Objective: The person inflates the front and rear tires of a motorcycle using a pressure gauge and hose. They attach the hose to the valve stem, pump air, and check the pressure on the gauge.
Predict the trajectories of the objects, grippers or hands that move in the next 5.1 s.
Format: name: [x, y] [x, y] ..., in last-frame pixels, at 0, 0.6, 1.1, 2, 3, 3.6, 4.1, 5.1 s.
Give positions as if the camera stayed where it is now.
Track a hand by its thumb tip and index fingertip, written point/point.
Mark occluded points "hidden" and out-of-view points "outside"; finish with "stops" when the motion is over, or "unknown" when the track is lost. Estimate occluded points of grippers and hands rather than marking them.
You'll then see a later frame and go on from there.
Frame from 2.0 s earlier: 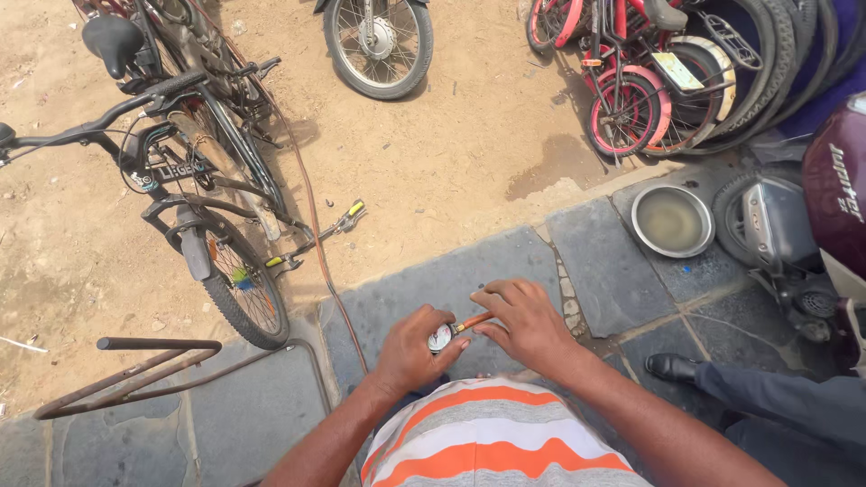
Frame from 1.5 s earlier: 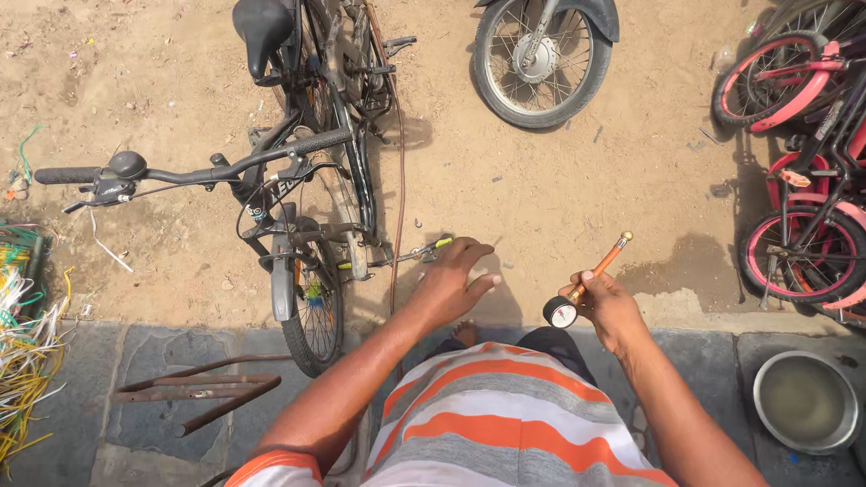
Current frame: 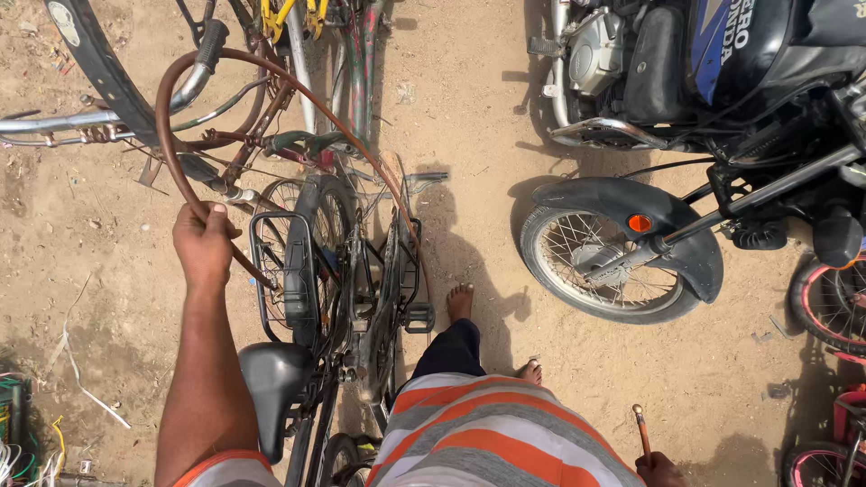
dial pressure gauge with orange tube: [645, 444] [624, 395] [615, 429] [634, 354] [619, 334] [617, 331] [616, 333] [606, 322]
brown air hose with brass chuck: [223, 54] [436, 216] [659, 223] [585, 348] [581, 272] [581, 272] [581, 272] [571, 346]
left hand: [223, 202]/[222, 204] [448, 145]/[443, 135] [630, 329]/[664, 291] [578, 357]/[579, 353] [638, 302]/[643, 292] [640, 303]/[647, 295] [641, 306]/[644, 296] [550, 362]/[553, 357]
right hand: [629, 446]/[632, 454] [608, 393]/[609, 381] [632, 443]/[623, 419] [632, 373]/[633, 361] [615, 336]/[634, 335] [609, 333]/[630, 330] [607, 334]/[626, 330] [605, 319]/[601, 312]

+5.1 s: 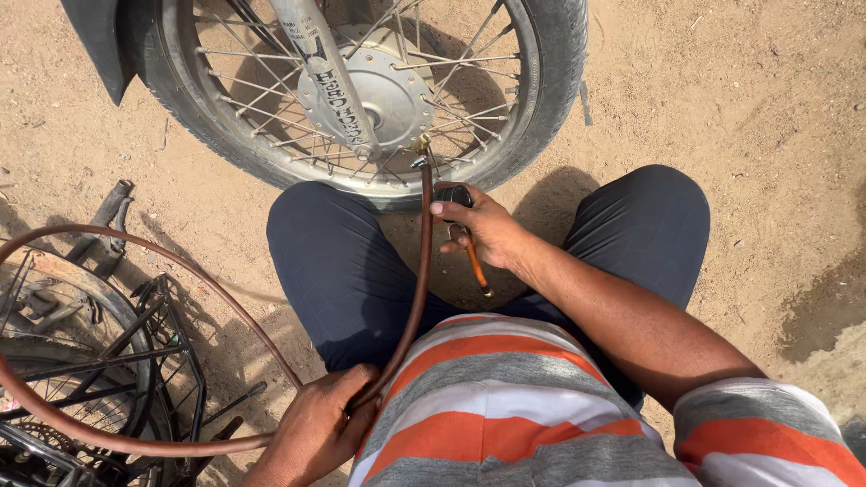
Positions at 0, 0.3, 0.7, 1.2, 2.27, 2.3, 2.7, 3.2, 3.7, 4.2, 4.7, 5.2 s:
dial pressure gauge with orange tube: [455, 206] [438, 205] [470, 211] [628, 142] [561, 143] [558, 141] [592, 126] [612, 142] [627, 160] [604, 170] [592, 166] [602, 176]
brown air hose with brass chuck: [417, 311] [406, 322] [395, 314] [50, 347] [118, 179] [96, 164] [86, 355] [447, 260] [458, 257] [467, 214] [462, 262] [458, 265]
left hand: [372, 396]/[379, 376] [363, 329]/[357, 308] [435, 171]/[428, 177] [125, 270]/[80, 274] [307, 298]/[305, 286] [289, 299]/[290, 287] [532, 183]/[521, 202] [487, 84]/[501, 112] [490, 92]/[504, 97] [519, 121]/[516, 105] [513, 118]/[510, 103] [511, 123]/[505, 110]
right hand: [438, 205]/[438, 193] [415, 226]/[419, 192] [448, 228]/[455, 197] [595, 137]/[620, 131] [533, 149]/[545, 146] [532, 151]/[542, 146] [558, 118]/[585, 113] [580, 135]/[606, 127] [597, 158]/[619, 152] [577, 170]/[599, 161] [562, 167]/[584, 160] [574, 175]/[595, 166]

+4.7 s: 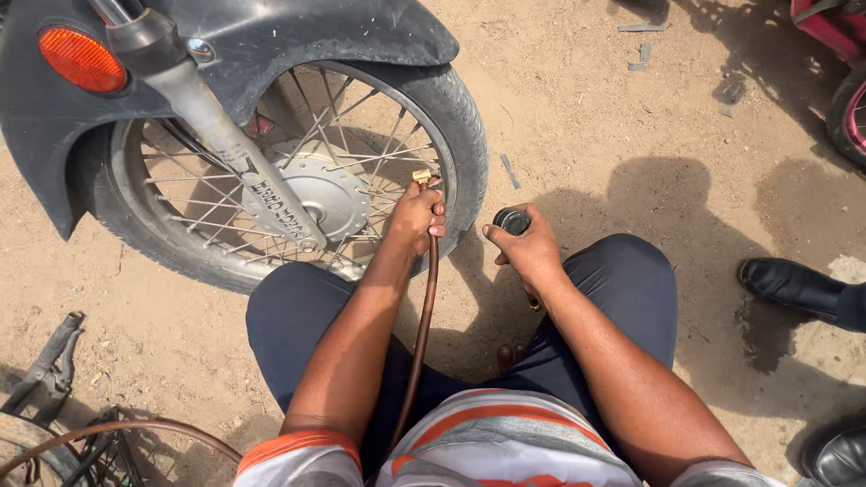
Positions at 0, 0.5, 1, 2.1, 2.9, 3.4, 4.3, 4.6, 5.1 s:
dial pressure gauge with orange tube: [511, 223] [523, 230] [505, 241] [497, 257] [491, 272] [494, 267] [485, 270] stops
right hand: [487, 228]/[505, 219] [498, 233]/[516, 222] [482, 255]/[508, 228] [488, 279]/[496, 241] [498, 293]/[480, 256] [493, 286]/[485, 254] [495, 293]/[474, 261] stops

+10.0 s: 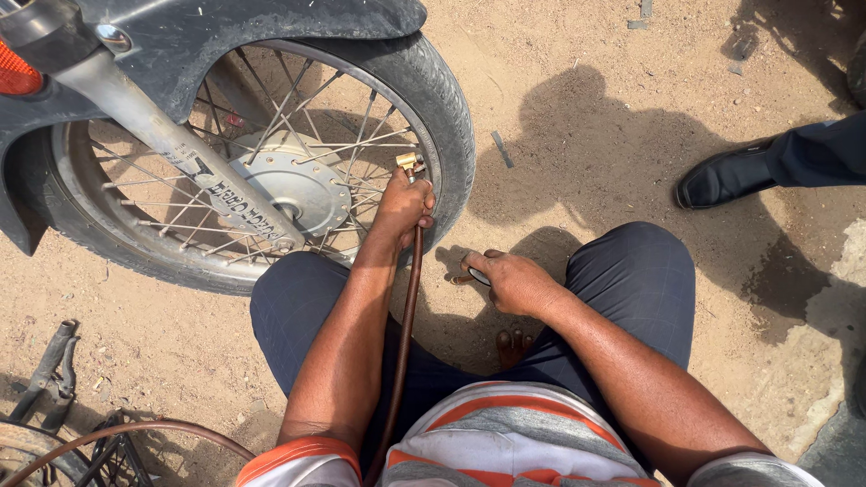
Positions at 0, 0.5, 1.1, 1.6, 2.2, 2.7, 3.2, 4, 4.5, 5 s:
dial pressure gauge with orange tube: [478, 276] [476, 280] [478, 274] [478, 272] [479, 275] [476, 275] [470, 270] [422, 266] [427, 268] [543, 312]
brown air hose with brass chuck: [406, 331] [409, 332] [407, 329] [407, 329] [406, 333] [405, 333] [370, 348] [382, 335] [369, 359] outside
left hand: [427, 184]/[423, 179] [427, 186]/[422, 180] [427, 183]/[423, 179] [427, 187]/[422, 179] [426, 187]/[422, 179] [425, 186]/[422, 176] [393, 196]/[386, 187] [414, 197]/[404, 166] [396, 206]/[385, 175] [454, 371]/[452, 334]
right hand: [496, 295]/[465, 265] [491, 296]/[462, 269] [497, 295]/[464, 267] [497, 296]/[464, 258] [499, 296]/[467, 263] [487, 296]/[466, 256] [447, 288]/[478, 252] [397, 291]/[429, 253] [403, 293]/[432, 255] [539, 324]/[511, 285]

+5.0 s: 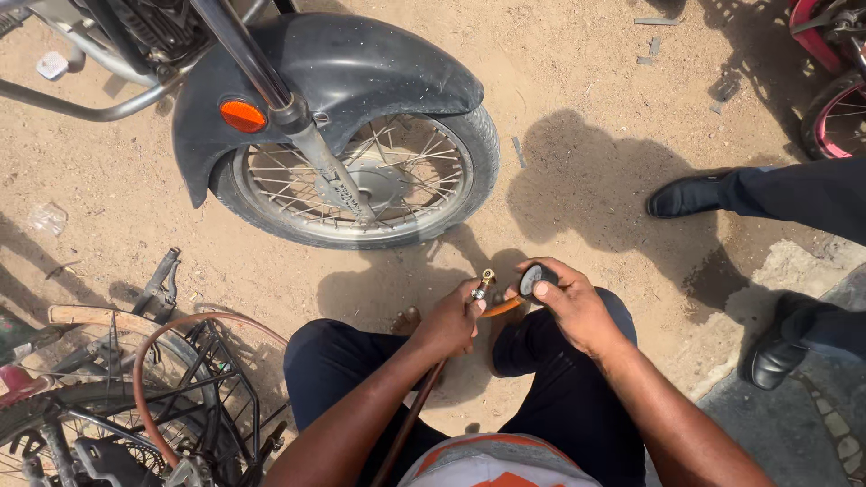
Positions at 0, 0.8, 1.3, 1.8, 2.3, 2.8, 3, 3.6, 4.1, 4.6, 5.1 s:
dial pressure gauge with orange tube: [532, 283] outside outside outside outside outside outside outside outside outside outside
brown air hose with brass chuck: [417, 403] outside outside outside outside outside outside outside outside outside outside
left hand: [479, 308]/[478, 289] outside outside outside outside outside outside unknown
right hand: [529, 288]/[518, 268] outside outside outside outside outside outside outside outside outside outside

